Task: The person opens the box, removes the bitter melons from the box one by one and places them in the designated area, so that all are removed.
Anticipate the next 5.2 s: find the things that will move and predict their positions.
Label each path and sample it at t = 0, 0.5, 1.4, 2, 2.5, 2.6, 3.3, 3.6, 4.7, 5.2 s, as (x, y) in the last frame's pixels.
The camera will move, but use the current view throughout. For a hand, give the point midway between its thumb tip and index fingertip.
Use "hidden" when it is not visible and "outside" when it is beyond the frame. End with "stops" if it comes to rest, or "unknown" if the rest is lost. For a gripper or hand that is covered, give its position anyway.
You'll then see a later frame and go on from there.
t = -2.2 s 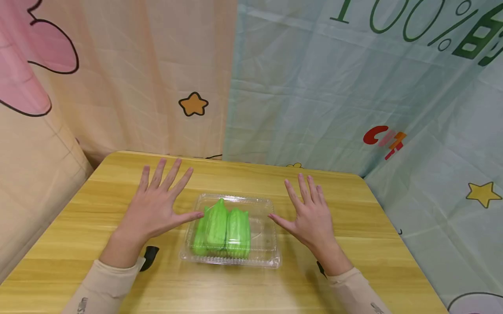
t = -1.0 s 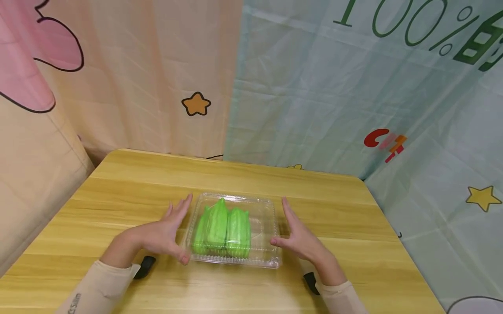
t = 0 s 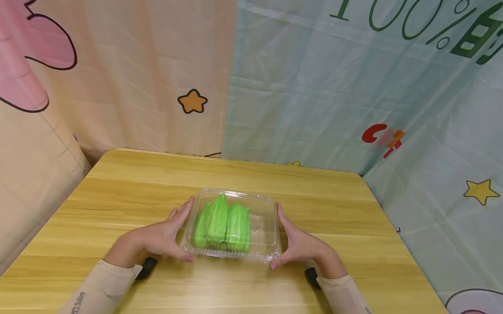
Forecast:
clear plastic clamshell box: (233, 225) (235, 220) (237, 215) (237, 215) (239, 215) (239, 215) (234, 221) stops
green bitter melon: (237, 226) (239, 221) (242, 216) (242, 216) (243, 216) (243, 216) (239, 228) stops
green bitter melon: (218, 219) (221, 214) (223, 211) (224, 210) (225, 209) (225, 210) (218, 220) stops
left hand: (190, 227) (195, 222) (200, 219) unknown
right hand: (273, 233) (273, 229) (270, 223) stops

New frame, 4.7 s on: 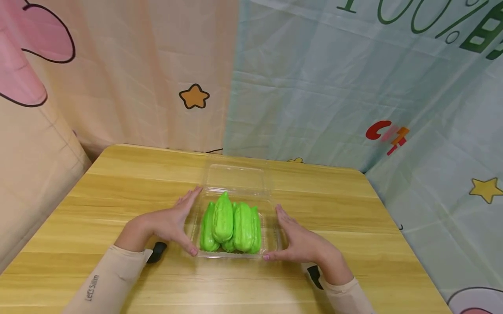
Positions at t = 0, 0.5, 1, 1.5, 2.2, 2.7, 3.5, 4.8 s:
right hand: (270, 231) (269, 224) (260, 208) (258, 212) (254, 210) (251, 212) (249, 214) (243, 214)

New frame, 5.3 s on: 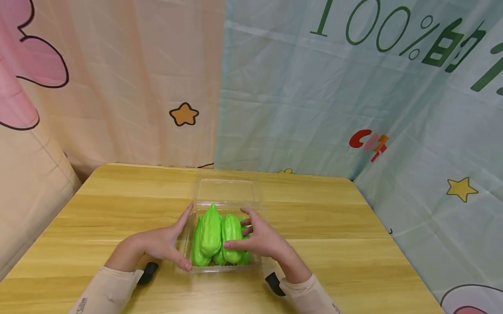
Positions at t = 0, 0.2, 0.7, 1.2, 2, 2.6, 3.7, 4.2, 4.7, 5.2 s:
green bitter melon: (232, 238) (231, 238) (230, 238) (231, 237) (247, 221) (255, 215) (276, 209) (286, 208) (294, 208) (302, 209)
right hand: (231, 226) (230, 228) (226, 231) (227, 230) (243, 215) (253, 210) (275, 203) (285, 202) (294, 202) (301, 204)

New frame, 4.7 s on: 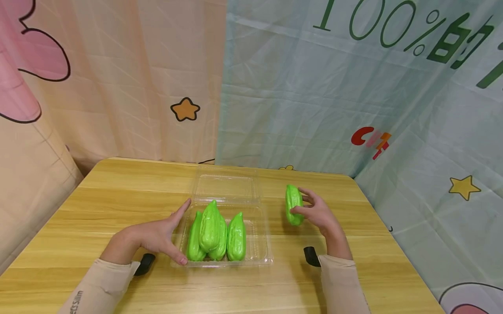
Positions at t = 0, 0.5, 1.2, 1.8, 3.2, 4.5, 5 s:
green bitter melon: (294, 205) (302, 206) (310, 208) (321, 211) stops
right hand: (294, 199) (301, 200) (311, 203) (321, 205) (323, 208) (321, 201) (316, 194)

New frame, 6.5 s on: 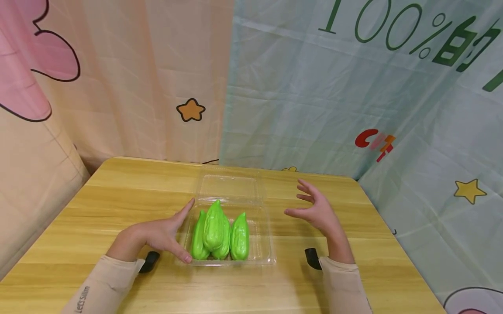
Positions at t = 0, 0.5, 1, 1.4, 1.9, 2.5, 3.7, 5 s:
right hand: (290, 196) (285, 196) (273, 201) (261, 207) (253, 211) (241, 218) (221, 229) (207, 229)

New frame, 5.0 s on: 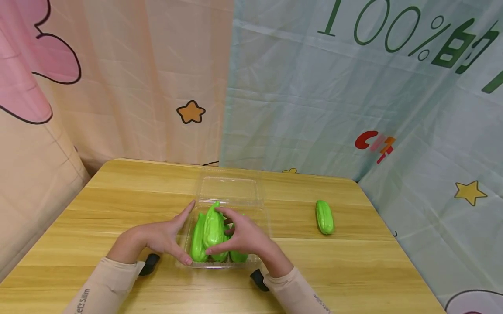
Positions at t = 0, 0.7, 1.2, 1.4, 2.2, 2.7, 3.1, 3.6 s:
green bitter melon: (214, 228) (215, 228) (222, 224) (226, 222) (248, 213) (262, 207) (274, 205) (284, 203)
right hand: (207, 230) (208, 230) (215, 228) (219, 226) (243, 217) (259, 210) (270, 208) (281, 207)

